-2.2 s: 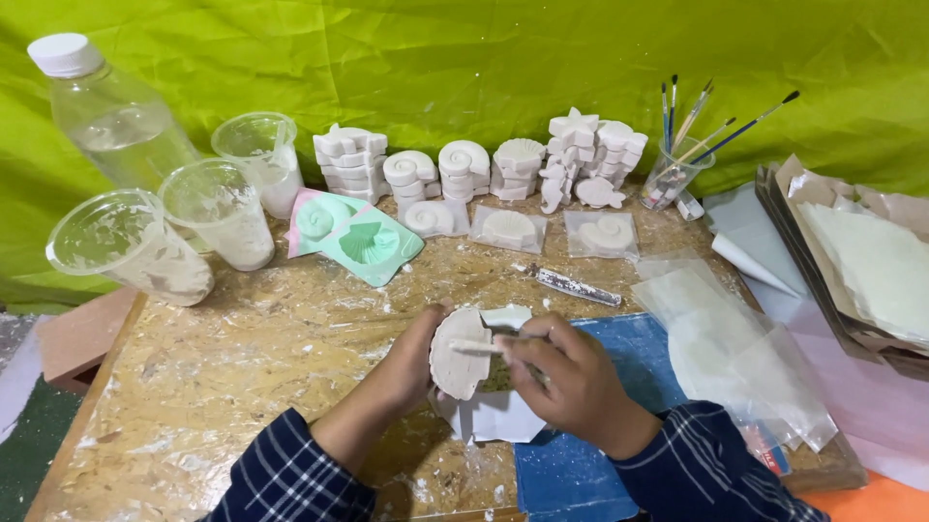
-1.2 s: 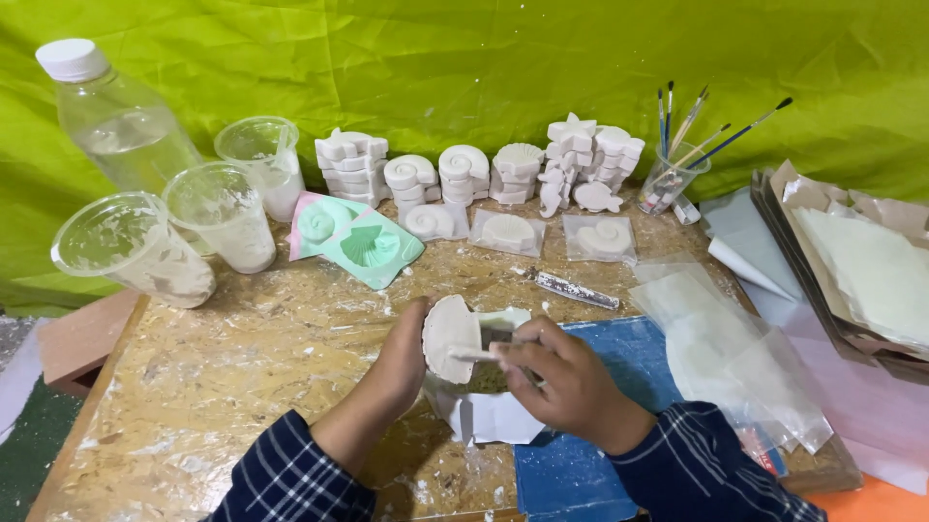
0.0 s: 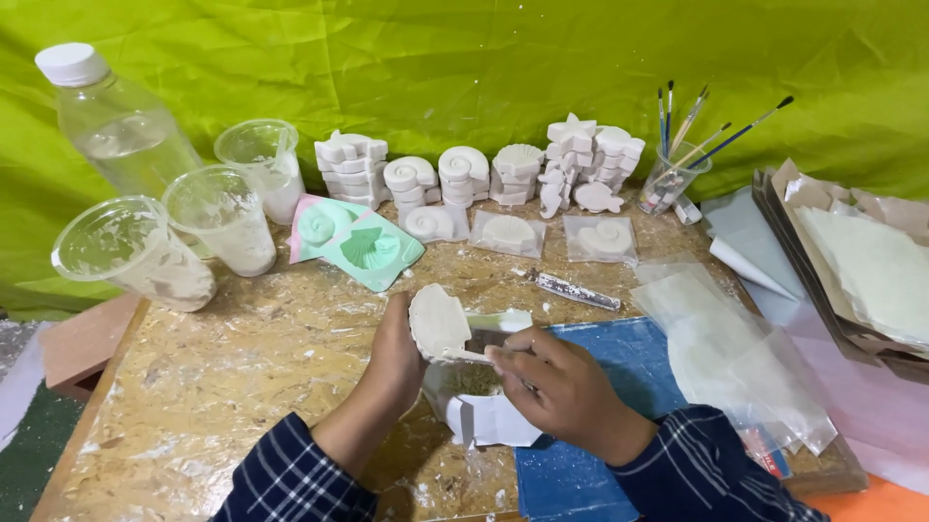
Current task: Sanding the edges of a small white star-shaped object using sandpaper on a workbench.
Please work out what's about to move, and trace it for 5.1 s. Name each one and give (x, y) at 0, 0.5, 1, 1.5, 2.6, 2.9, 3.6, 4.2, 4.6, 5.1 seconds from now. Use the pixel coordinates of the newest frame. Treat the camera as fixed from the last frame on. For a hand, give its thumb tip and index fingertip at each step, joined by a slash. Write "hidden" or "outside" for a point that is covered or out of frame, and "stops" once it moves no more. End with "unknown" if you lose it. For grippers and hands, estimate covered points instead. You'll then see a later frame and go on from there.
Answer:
white plaster scallop shell: (438, 322) (439, 325) (442, 328) (440, 325) (448, 332) (449, 334) (454, 338) (459, 345) stops
thin plaster-covered scraping blade: (479, 358) (483, 351) (486, 338) (476, 356) (478, 363) (477, 360) (488, 334) (488, 335) (485, 356) (492, 336)
left hand: (405, 295)/(431, 314) (407, 295)/(429, 315) (414, 298)/(451, 318) (410, 298)/(424, 321) (416, 299)/(443, 327) (420, 299)/(447, 328) (420, 302)/(451, 327) (430, 301)/(466, 331) (434, 304)/(468, 343) (439, 307)/(468, 337)
right hand: (504, 371)/(485, 347) (504, 364)/(489, 340) (505, 353)/(495, 341) (497, 370)/(487, 351) (501, 374)/(485, 349) (500, 372)/(489, 359) (506, 349)/(504, 340) (507, 351)/(504, 342) (503, 371)/(498, 364) (510, 349)/(507, 339)

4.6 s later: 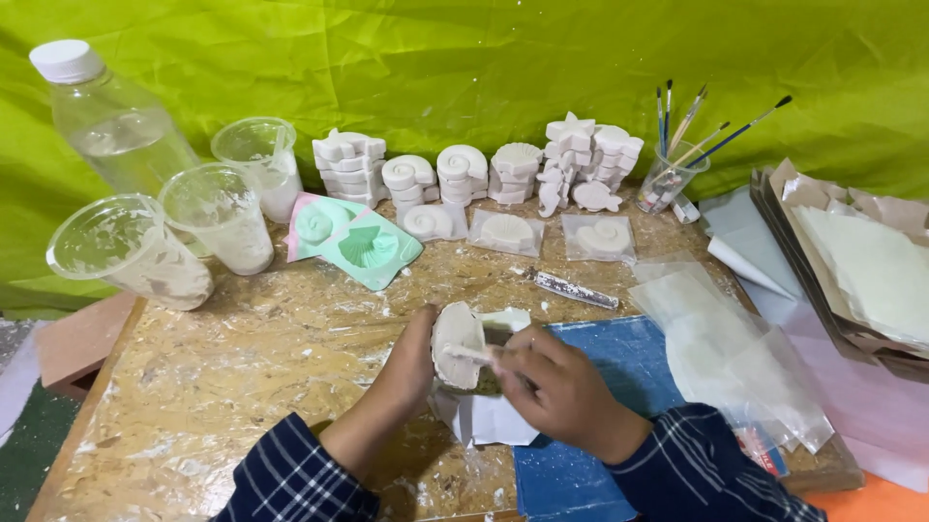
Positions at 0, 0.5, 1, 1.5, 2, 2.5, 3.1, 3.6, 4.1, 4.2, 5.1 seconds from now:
white plaster scallop shell: (459, 345) (460, 349) (445, 336) (436, 325) (447, 336) (449, 338) (447, 336) (443, 330) (444, 334) (445, 333) (475, 349)
thin plaster-covered scraping blade: (482, 357) (489, 336) (477, 363) (478, 358) (485, 334) (483, 353) (482, 349) (477, 351) (481, 344) (471, 368) (550, 287)
left hand: (431, 305)/(466, 344) (436, 308)/(466, 338) (412, 301)/(438, 326) (405, 297)/(427, 317) (422, 301)/(460, 326) (421, 297)/(459, 329) (419, 301)/(452, 320) (408, 301)/(436, 324) (413, 303)/(439, 326) (411, 303)/(424, 327) (444, 302)/(467, 283)
right hand: (500, 371)/(495, 364) (507, 349)/(504, 339) (498, 371)/(488, 359) (496, 373)/(492, 361) (507, 352)/(494, 333) (503, 364)/(495, 349) (499, 362)/(490, 347) (496, 369)/(483, 352) (499, 363)/(493, 345) (492, 381)/(488, 370) (530, 307)/(530, 285)

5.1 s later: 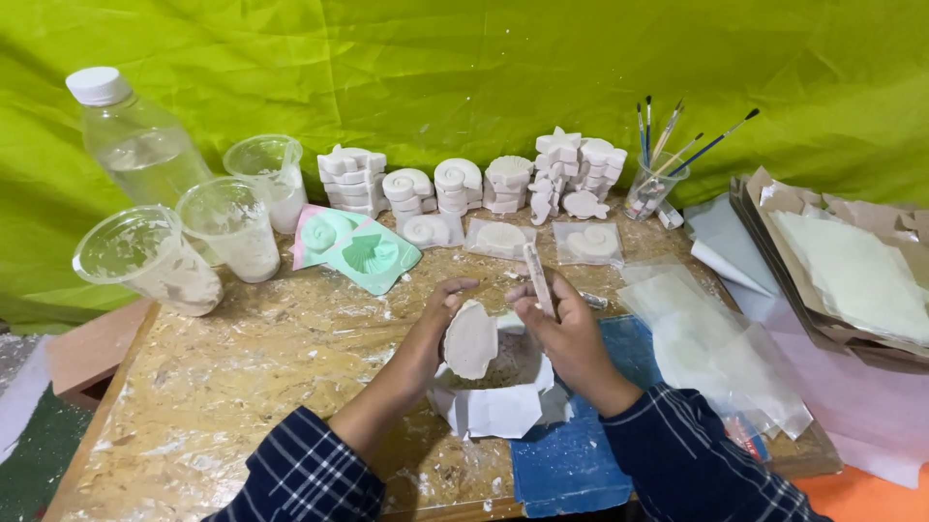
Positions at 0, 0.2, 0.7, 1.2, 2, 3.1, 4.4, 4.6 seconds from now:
white plaster scallop shell: (470, 341) (475, 343) (493, 315) (446, 280) (459, 296) (463, 295) (461, 302) (465, 305)
thin plaster-covered scraping blade: (539, 281) (507, 309) (525, 282) (524, 286) (508, 294) (504, 296) (500, 316) (503, 307)
left hand: (441, 297)/(462, 280) (459, 303)/(484, 288) (511, 364)/(483, 281) (403, 273)/(460, 284) (468, 322)/(449, 279) (479, 327)/(446, 271) (484, 338)/(443, 272) (489, 345)/(446, 274)
right hand: (520, 300)/(521, 280) (479, 338)/(484, 326) (506, 301)/(507, 316) (530, 284)/(508, 295) (519, 300)/(508, 284) (513, 305)/(503, 287) (509, 337)/(505, 310) (512, 326)/(511, 300)

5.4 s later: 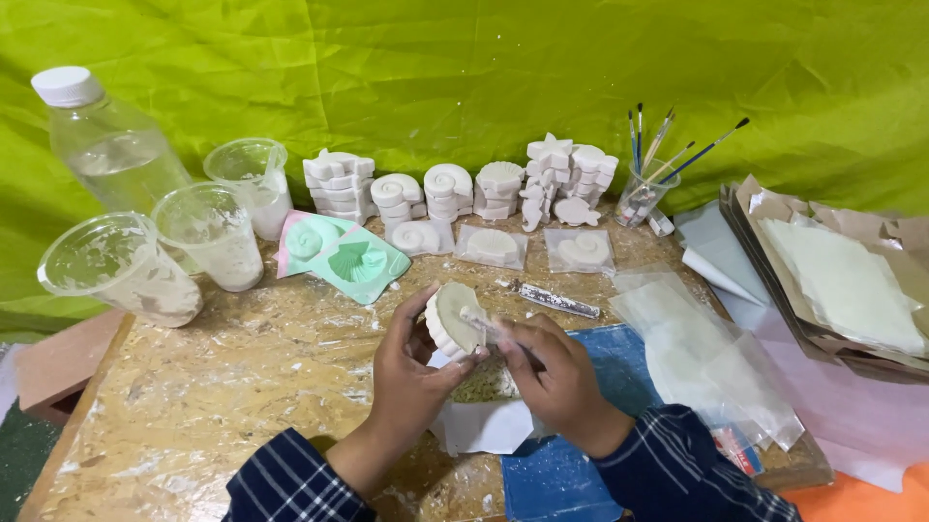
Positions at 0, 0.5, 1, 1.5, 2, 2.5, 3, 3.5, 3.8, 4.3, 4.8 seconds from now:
right hand: (505, 351)/(499, 327) (507, 359)/(498, 338) (509, 340)/(501, 306) (502, 356)/(496, 327) (502, 354)/(495, 322) (505, 350)/(497, 320) (502, 343)/(493, 313) (501, 357)/(491, 328) (499, 359)/(491, 328) (500, 359)/(490, 324) (502, 346)/(493, 318)

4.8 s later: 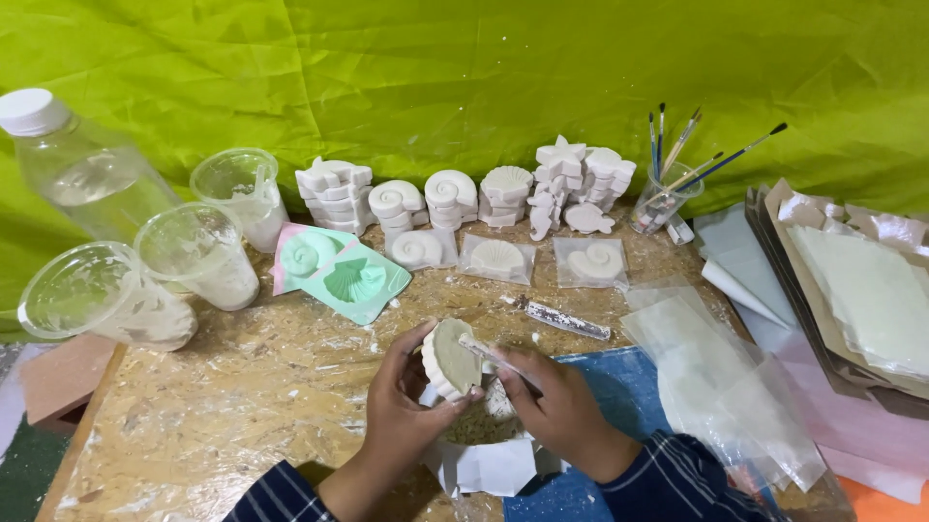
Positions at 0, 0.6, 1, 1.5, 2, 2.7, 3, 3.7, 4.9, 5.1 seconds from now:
white plaster scallop shell: (453, 358) (450, 354) (449, 356) (449, 357) (453, 360) (451, 364) (450, 351) (455, 353) (425, 359) (431, 373)
thin plaster-covered scraping blade: (492, 357) (490, 358) (488, 380) (490, 360) (493, 357) (492, 377) (507, 345) (493, 343) (476, 381) (479, 379)
left hand: (477, 402)/(435, 326) (474, 395)/(433, 323) (474, 398)/(431, 325) (469, 400)/(432, 326) (477, 403)/(435, 326) (476, 411)/(437, 329) (464, 387)/(439, 324) (463, 387)/(442, 321) (378, 333)/(441, 337) (389, 339)/(449, 363)
right hand: (504, 382)/(495, 350) (504, 384)/(494, 351) (500, 400)/(490, 368) (501, 387)/(492, 353) (504, 382)/(495, 348) (503, 398)/(493, 365) (516, 369)/(507, 336) (510, 364)/(496, 333) (490, 399)/(484, 374) (492, 395)/(484, 368)

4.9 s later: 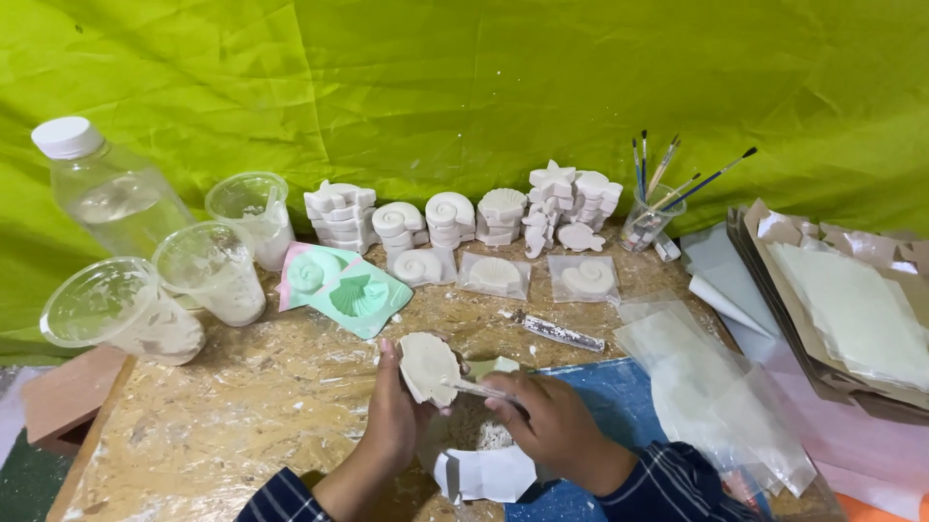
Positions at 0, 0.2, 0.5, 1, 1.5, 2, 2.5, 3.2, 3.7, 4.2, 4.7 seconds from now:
white plaster scallop shell: (428, 368) (434, 381) (438, 387) (442, 387) (448, 401) (446, 399) (450, 404) (452, 405) (457, 409) (455, 407) (451, 401)
thin plaster-covered scraping blade: (478, 389) (480, 387) (475, 393) (465, 408) (485, 378) (480, 394) (491, 384) (472, 402) (488, 377) (472, 407) (457, 424)
left hand: (383, 342)/(443, 348) (394, 348)/(451, 372) (399, 342)/(472, 344) (405, 342)/(475, 336) (415, 348)/(486, 350) (415, 345)/(491, 355) (422, 350)/(492, 361) (422, 349)/(495, 357) (424, 355)/(491, 363) (418, 357)/(491, 357) (415, 349)/(491, 352)
right hand: (491, 405)/(485, 382) (493, 402)/(485, 376) (491, 409)/(482, 386) (492, 422)/(471, 402) (509, 397)/(497, 377) (504, 407)/(490, 389) (511, 400)/(495, 385) (507, 413)/(486, 387) (507, 402)/(500, 374) (503, 422)/(484, 404) (484, 436)/(473, 423)

